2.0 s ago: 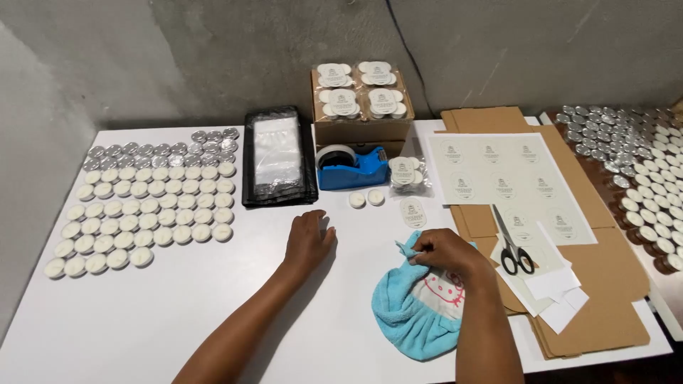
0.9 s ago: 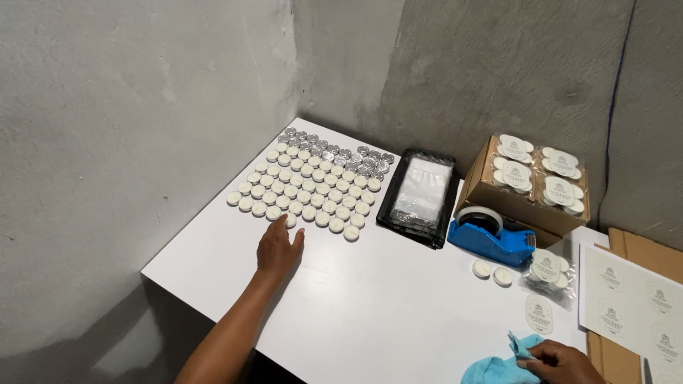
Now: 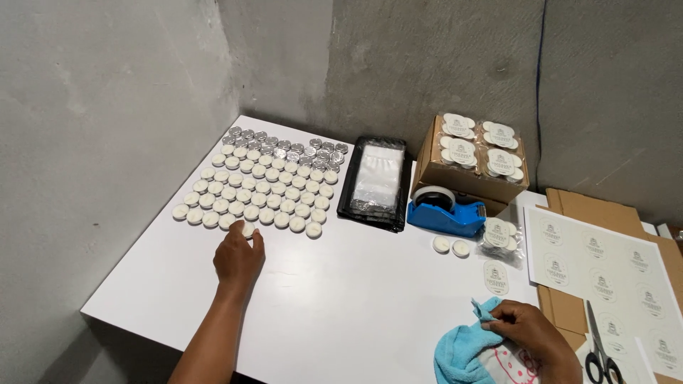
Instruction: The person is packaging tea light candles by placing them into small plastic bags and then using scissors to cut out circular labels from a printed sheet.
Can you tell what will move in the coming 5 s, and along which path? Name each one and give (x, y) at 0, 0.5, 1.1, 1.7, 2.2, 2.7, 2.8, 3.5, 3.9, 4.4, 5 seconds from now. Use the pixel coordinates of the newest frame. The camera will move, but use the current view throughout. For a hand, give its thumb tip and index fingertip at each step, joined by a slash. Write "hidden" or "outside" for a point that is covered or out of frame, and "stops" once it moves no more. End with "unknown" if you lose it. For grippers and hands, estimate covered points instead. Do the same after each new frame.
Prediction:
blue Hello Kitty cloth: (475, 354) (477, 357) (476, 360) (476, 372) (469, 367) (465, 366) (463, 365) (459, 361) (454, 360) stops
white tea light candle: (246, 229) (244, 230) (245, 231) (246, 232) (282, 240) (379, 250) (384, 255) (401, 277) stops
left hand: (255, 233)/(240, 224) (253, 233)/(236, 224) (253, 235)/(236, 227) (256, 238)/(239, 227) (286, 249)/(276, 233) (379, 260)/(377, 243) (383, 267)/(382, 249) (399, 284)/(400, 267) (401, 293)/(404, 274) (394, 288)/(402, 271) (395, 291)/(403, 273)
right hand: (483, 325)/(487, 326) (481, 325)/(486, 326) (480, 325)/(486, 326) (479, 325)/(487, 327) (474, 321)/(471, 313) (445, 313)/(445, 308) (442, 310)/(440, 306) (427, 297)/(420, 282) (416, 296)/(407, 280) (411, 300)/(401, 284) (412, 299)/(404, 286)

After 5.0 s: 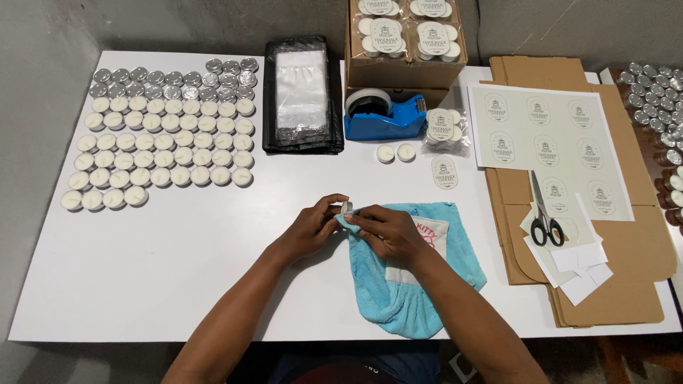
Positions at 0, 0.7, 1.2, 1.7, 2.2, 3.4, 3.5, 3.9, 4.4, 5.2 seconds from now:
blue Hello Kitty cloth: (406, 272) (406, 272) (404, 270) (404, 270) (420, 274) (450, 267) (450, 267) (447, 268) (444, 258) (438, 238)
white tea light candle: (347, 208) (348, 212) (346, 208) (345, 208) (336, 193) (411, 171) (412, 171) (405, 172) stops
left hand: (341, 220)/(346, 199) (350, 223)/(348, 198) (347, 217)/(345, 203) (345, 216)/(343, 201) (337, 201)/(337, 182) (414, 179)/(405, 164) (414, 180)/(406, 164) (395, 187)/(387, 168) (285, 184)/(269, 163) (147, 198)/(119, 188)
right hand: (358, 225)/(345, 215) (360, 213)/(350, 198) (356, 217)/(350, 217) (354, 216)/(345, 207) (384, 226)/(385, 221) (463, 226)/(469, 230) (463, 226)/(469, 230) (460, 226)/(466, 231) (462, 223)/(462, 223) (463, 219)/(464, 220)

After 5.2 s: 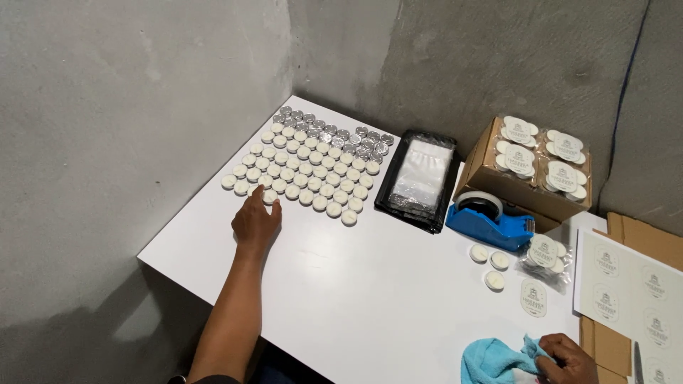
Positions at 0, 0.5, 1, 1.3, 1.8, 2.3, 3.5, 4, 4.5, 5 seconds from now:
blue Hello Kitty cloth: (502, 364) (500, 359) (497, 350) (495, 349) (491, 368) outside (465, 378) (463, 377) (458, 375) (456, 374)
white tea light candle: (270, 196) (270, 196) (268, 197) (272, 204) (334, 216) (396, 259) (427, 293) (427, 295) (430, 295) (428, 291)
left hand: (275, 203)/(261, 188) (275, 204)/(265, 190) (273, 204)/(263, 191) (279, 209)/(266, 200) (338, 226)/(331, 209) (400, 268)/(396, 252) (427, 303)/(428, 288) (428, 306)/(429, 289) (422, 308)/(425, 275) (427, 297)/(434, 278)
right hand: (538, 357)/(538, 359) (537, 355)/(535, 354) (537, 350)/(535, 353) (529, 350)/(530, 345) (505, 340)/(509, 342) (479, 330)/(474, 330) (443, 309)/(434, 295) (441, 306)/(432, 292) (441, 300)/(431, 285) (432, 300)/(429, 279)

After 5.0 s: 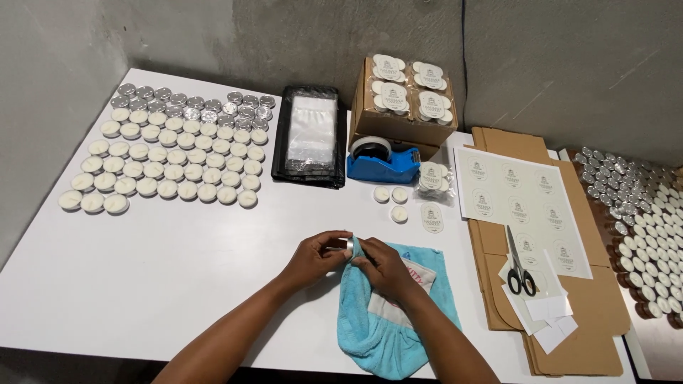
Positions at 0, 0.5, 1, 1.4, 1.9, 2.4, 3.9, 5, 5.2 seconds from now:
blue Hello Kitty cloth: (391, 311) (390, 311) (390, 311) (393, 311) (430, 311) (432, 309) (428, 303) stops
white tea light candle: (349, 247) (350, 249) (348, 248) (351, 248) (351, 234) (384, 213) stops
small clear plastic bag: hidden hidden hidden hidden hidden hidden (314, 142) (311, 166) (303, 209)
left hand: (350, 254)/(352, 234) (352, 254)/(350, 238) (348, 257)/(347, 243) (351, 255)/(351, 237) (348, 243)/(344, 220) (384, 220)/(379, 197) (299, 187)/(301, 172) (295, 201)/(301, 200) (305, 245)/(305, 243)
right hand: (355, 255)/(347, 236) (355, 256)/(349, 244) (354, 256)/(348, 240) (362, 258)/(355, 250) (437, 262)/(441, 265) (445, 264)/(450, 268) (436, 257)/(438, 249) stops

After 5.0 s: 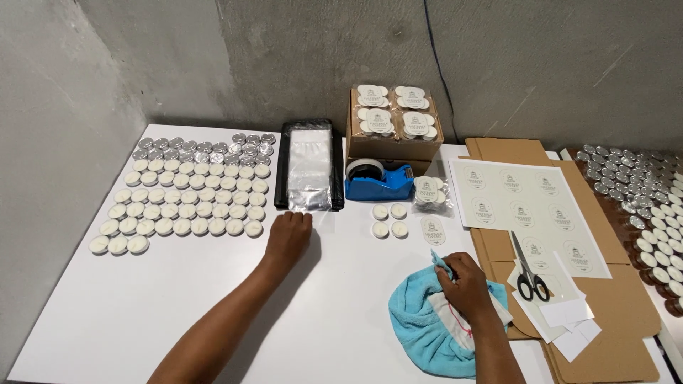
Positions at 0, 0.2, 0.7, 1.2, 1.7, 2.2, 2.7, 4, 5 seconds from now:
white tea light candle: (380, 229) (380, 229) (380, 229) (380, 229) (380, 229) (380, 229) (380, 229) (362, 257) (341, 264)
small clear plastic bag: (308, 192) (304, 232) (332, 272) (335, 279) (339, 275) (338, 284) (341, 273) (339, 271) (336, 267)
left hand: (298, 226)/(303, 225) (310, 267)/(310, 266) (321, 259)/(328, 246) (325, 261)/(325, 253) (327, 252)/(327, 250) (331, 257)/(329, 254) (323, 252)/(327, 251) (325, 251)/(325, 250) (325, 247)/(327, 245)
right hand: (439, 270)/(440, 261) (440, 268)/(441, 264) (433, 265)/(430, 249) (385, 269)/(382, 264) (362, 277)/(358, 266) (363, 264)/(359, 269) (366, 260)/(355, 263) (366, 267)/(362, 246) (396, 239)/(406, 229)

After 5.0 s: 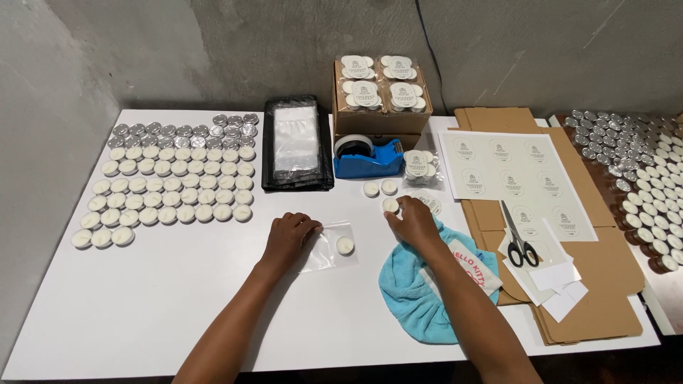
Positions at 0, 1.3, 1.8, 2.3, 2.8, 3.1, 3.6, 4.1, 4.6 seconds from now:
white tea light candle: (391, 205) (330, 232) (330, 232) (330, 232) (330, 232) (330, 232) (330, 232) (323, 236) (313, 236)
white tea light candle: (345, 245) (345, 245) (345, 245) (345, 245) (345, 245) (345, 245) (345, 245) (322, 244) (311, 244)
white tea light candle: (371, 189) (371, 189) (365, 207) (347, 246) (340, 254) (340, 254) (340, 254) (339, 254) (332, 252)
white tea light candle: (390, 187) (390, 187) (390, 187) (390, 187) (390, 187) (386, 187) (353, 240) (342, 236) (329, 234)
left hand: (316, 228)/(318, 225) (318, 224)/(319, 222) (317, 222)/(318, 222) (317, 223)/(317, 222) (317, 223)/(318, 222) (317, 222)/(318, 222) (317, 223)/(318, 222) (308, 252)/(315, 224) (313, 268)/(309, 227)
right hand: (388, 215)/(397, 205) (370, 212)/(371, 199) (364, 216)/(367, 200) (356, 256)/(350, 232) (383, 209)/(385, 199) (382, 194)/(394, 182) (355, 251)/(352, 230) (350, 259)/(357, 234) (345, 252)/(343, 235)

